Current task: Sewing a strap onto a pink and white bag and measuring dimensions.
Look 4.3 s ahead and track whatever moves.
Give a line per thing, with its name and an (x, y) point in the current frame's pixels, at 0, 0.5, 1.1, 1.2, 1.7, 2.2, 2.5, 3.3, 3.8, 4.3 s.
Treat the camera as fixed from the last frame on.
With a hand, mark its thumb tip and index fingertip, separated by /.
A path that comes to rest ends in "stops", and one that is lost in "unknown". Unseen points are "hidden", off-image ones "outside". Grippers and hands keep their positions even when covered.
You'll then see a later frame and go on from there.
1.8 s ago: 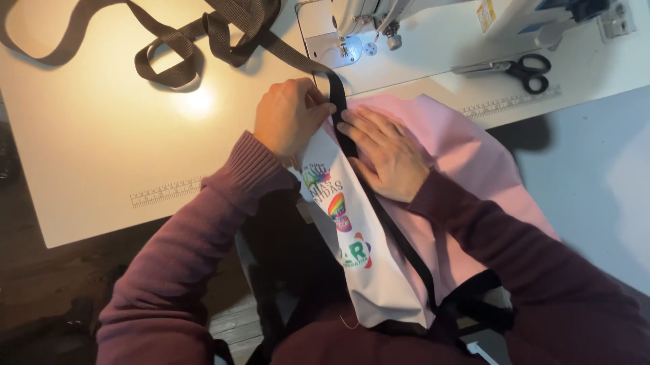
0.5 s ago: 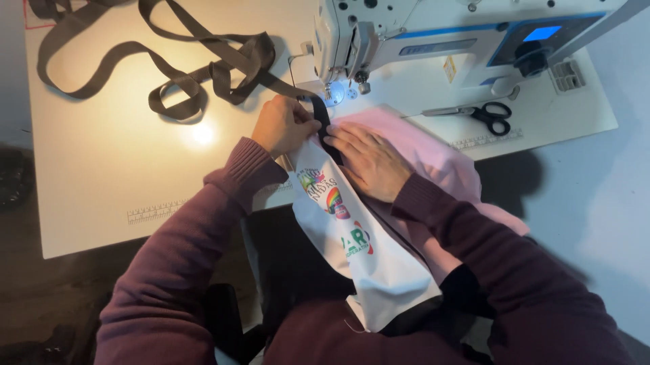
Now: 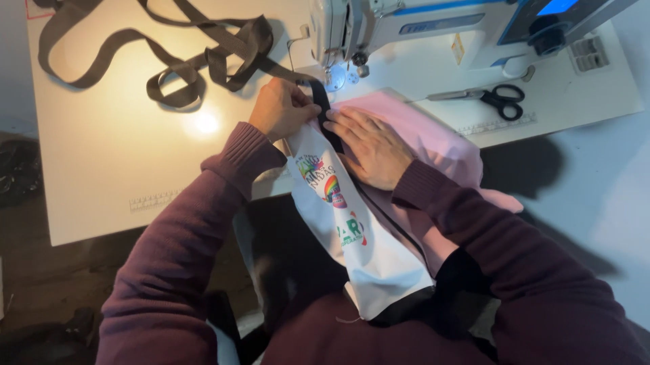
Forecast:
pink, white and black fabric bag: (381, 203) (369, 185) (365, 177) (364, 175) (367, 173) (364, 172) (364, 175) (360, 173) (358, 172) (365, 178)
long black webbing strap: (242, 51) (241, 39) (236, 32) (236, 29) (233, 31) (242, 34) (240, 40) (240, 35) (246, 33) (251, 31)
left hand: (315, 109)/(307, 108) (317, 90)/(306, 89) (316, 80)/(306, 75) (316, 79)/(309, 72) (310, 79)/(304, 74) (309, 80)/(304, 76) (306, 83)/(303, 79) (312, 90)/(311, 82) (316, 105)/(315, 93) (337, 117)/(319, 103)
right hand: (340, 156)/(328, 122) (339, 132)/(329, 100) (342, 124)/(331, 88) (344, 124)/(332, 88) (343, 128)/(332, 87) (343, 128)/(328, 92) (348, 125)/(326, 95) (349, 128)/(328, 97) (350, 151)/(339, 133) (358, 165)/(342, 146)

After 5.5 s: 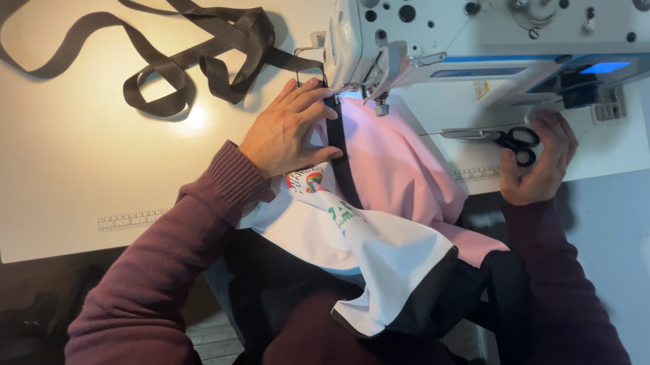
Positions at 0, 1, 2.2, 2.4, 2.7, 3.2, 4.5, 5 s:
left hand: (335, 155)/(329, 119) (336, 157)/(330, 120) (338, 154)/(329, 116) (338, 153)/(329, 115) (338, 151)/(330, 114) (337, 153)/(329, 116) (337, 149)/(329, 112) (336, 148)/(323, 98)
right hand: (504, 148)/(534, 122) (504, 148)/(537, 124) (507, 154)/(540, 127) (507, 154)/(539, 127) (508, 154)/(535, 129) (518, 155)/(521, 136) (513, 157)/(539, 133) (357, 189)/(354, 137)

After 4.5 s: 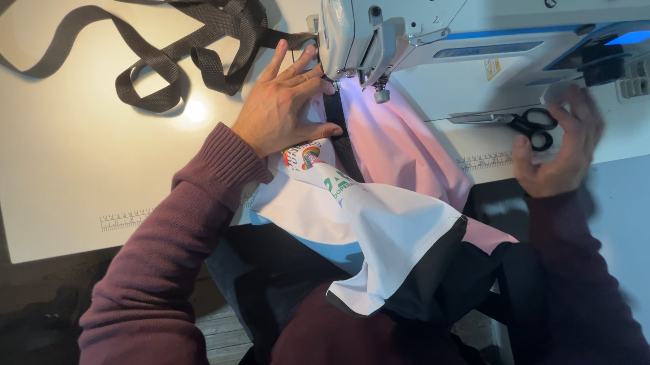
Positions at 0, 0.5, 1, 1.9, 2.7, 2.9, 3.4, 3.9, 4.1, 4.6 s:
pink, white and black fabric bag: (374, 195) (367, 197) (372, 196) (363, 195) (357, 192) (354, 188) stops
left hand: (337, 135)/(328, 95) (335, 133)/(321, 80) (335, 133)/(326, 68) (320, 158)/(305, 154) (334, 146)/(326, 104) (332, 142)/(325, 104) (333, 148)/(323, 107) stops
right hand: (523, 138)/(551, 112) (357, 175)/(354, 121) (365, 179)/(352, 129) (370, 182)/(342, 161) (370, 172)/(348, 140) (351, 136)/(347, 94) (341, 145)/(346, 90) stops

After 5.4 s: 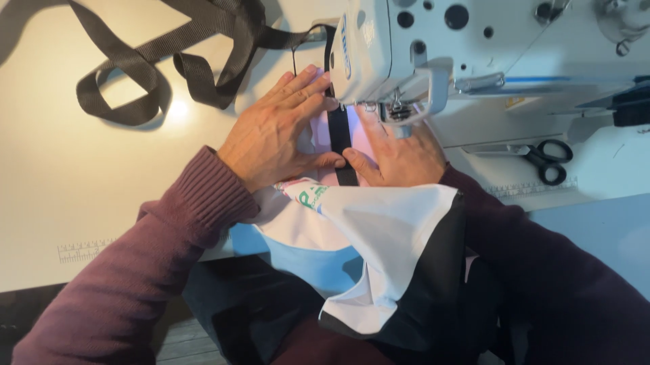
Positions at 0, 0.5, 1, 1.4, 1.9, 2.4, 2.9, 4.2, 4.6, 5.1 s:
pink, white and black fabric bag: (361, 208) (368, 215) (365, 206) (366, 216) (358, 219) (363, 218) (363, 216) (360, 221) (367, 225) (365, 226)
long black webbing strap: (242, 25) (242, 25) (242, 7) (236, 13) (228, 11) (236, 15) (237, 20) (234, 27) (228, 27) (225, 30)
left hand: (341, 162)/(329, 105) (336, 174)/(325, 88) (326, 77)/(332, 49) (325, 79)/(329, 51) (321, 76)/(327, 49) (319, 72)/(326, 48) (323, 66)/(326, 42) (339, 151)/(338, 101) (340, 179)/(326, 97) (339, 183)/(321, 93)
right hand: (349, 155)/(362, 105) (353, 192)/(343, 151) (364, 188)/(348, 145) (368, 209)/(348, 175) (370, 206)/(346, 178) (370, 204)/(346, 175) (368, 198)/(344, 168) (370, 202)/(347, 172) (528, 182)/(544, 165) (523, 200)/(561, 154)

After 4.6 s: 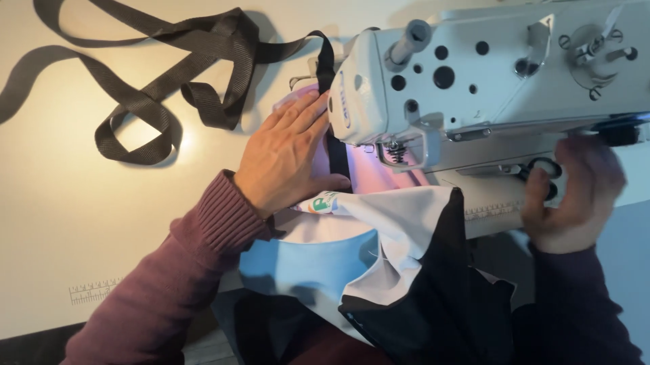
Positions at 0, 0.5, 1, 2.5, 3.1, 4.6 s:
pink, white and black fabric bag: (374, 228) (373, 229) (370, 228) (375, 226) (379, 225) (381, 247)
long black webbing strap: (234, 43) (229, 45) (231, 46) (235, 45) (237, 46) (221, 72)
left hand: (345, 185)/(329, 105) (344, 188)/(324, 102) (345, 189)/(322, 102) (349, 185)/(326, 98) (350, 184)/(327, 95) (348, 326)/(318, 232)
right hand: (528, 180)/(541, 164) (523, 198)/(558, 152) (523, 201)/(560, 154) (517, 199)/(555, 158) (519, 196)/(540, 160) (486, 317)/(459, 253)

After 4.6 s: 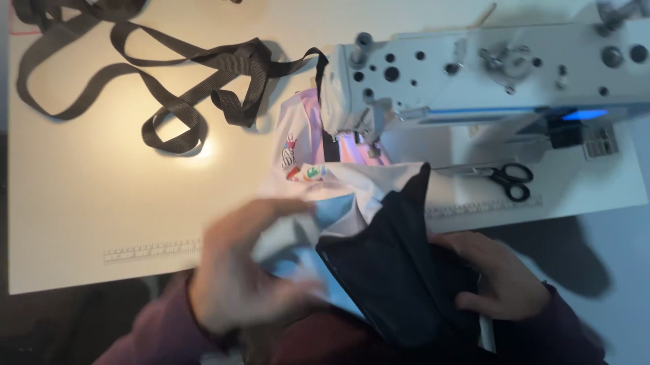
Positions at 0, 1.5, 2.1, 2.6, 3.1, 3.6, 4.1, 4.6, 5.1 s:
pink, white and black fabric bag: (361, 218) (261, 292) (270, 250) (153, 210) (190, 208) (197, 200) (248, 238) (230, 240) (237, 272)
long black webbing strap: (246, 66) (246, 66) (246, 66) (251, 87) (301, 132) (306, 157) (371, 162) (242, 158) (231, 185)
left hand: (321, 259)/(303, 189) (96, 243)/(127, 239) (186, 334)/(203, 326) unknown
right hand: (459, 294)/(437, 239) (392, 312)/(372, 287) (331, 95)/(328, 88) (346, 101)/(351, 97) (357, 152)/(360, 144) (335, 213)/(328, 173) (339, 242)/(327, 184) (344, 246)/(328, 193) (338, 189)/(330, 163)

